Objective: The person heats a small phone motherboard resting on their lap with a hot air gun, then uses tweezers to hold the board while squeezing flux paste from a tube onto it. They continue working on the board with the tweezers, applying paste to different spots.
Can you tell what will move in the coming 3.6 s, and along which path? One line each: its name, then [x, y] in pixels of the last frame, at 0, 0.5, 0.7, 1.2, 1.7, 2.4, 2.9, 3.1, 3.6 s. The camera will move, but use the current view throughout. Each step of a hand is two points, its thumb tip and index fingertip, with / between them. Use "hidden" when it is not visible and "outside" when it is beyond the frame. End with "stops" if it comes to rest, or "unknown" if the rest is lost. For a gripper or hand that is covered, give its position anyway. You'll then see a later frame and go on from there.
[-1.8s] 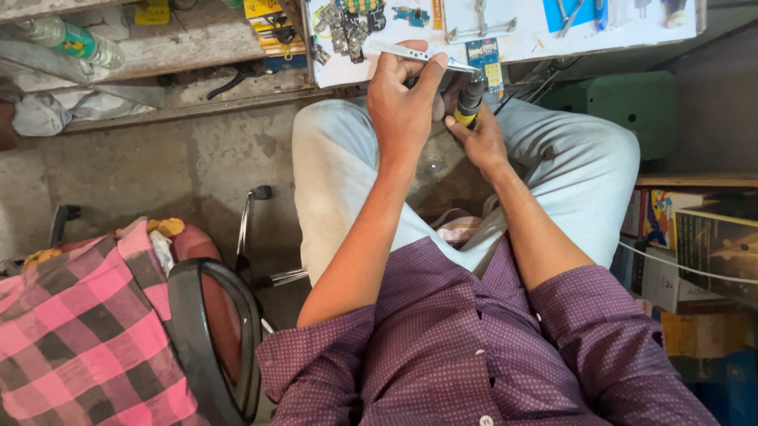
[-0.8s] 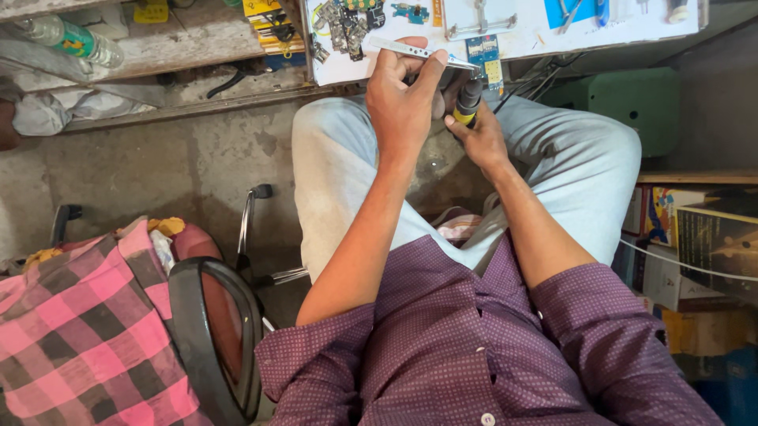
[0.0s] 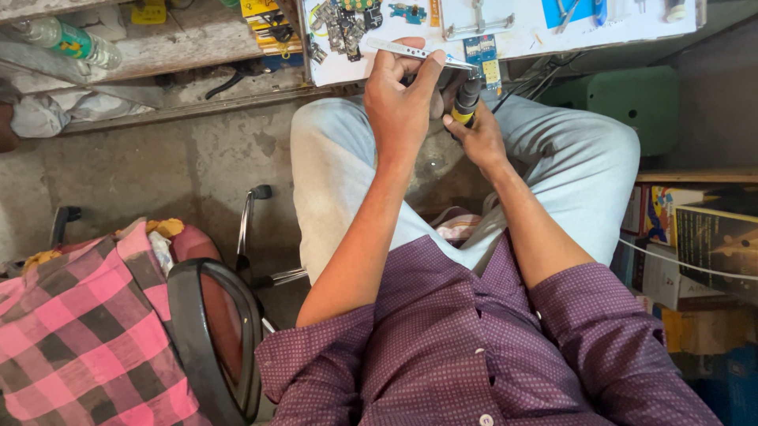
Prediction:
silver metal tweezers: [419, 53] [419, 54] [418, 55] [410, 67] [423, 81] [427, 78] stops
left hand: [436, 56]/[419, 44] [437, 57]/[418, 45] [437, 57]/[418, 46] [426, 73]/[408, 55] [436, 86]/[427, 72] [438, 82]/[428, 66] stops

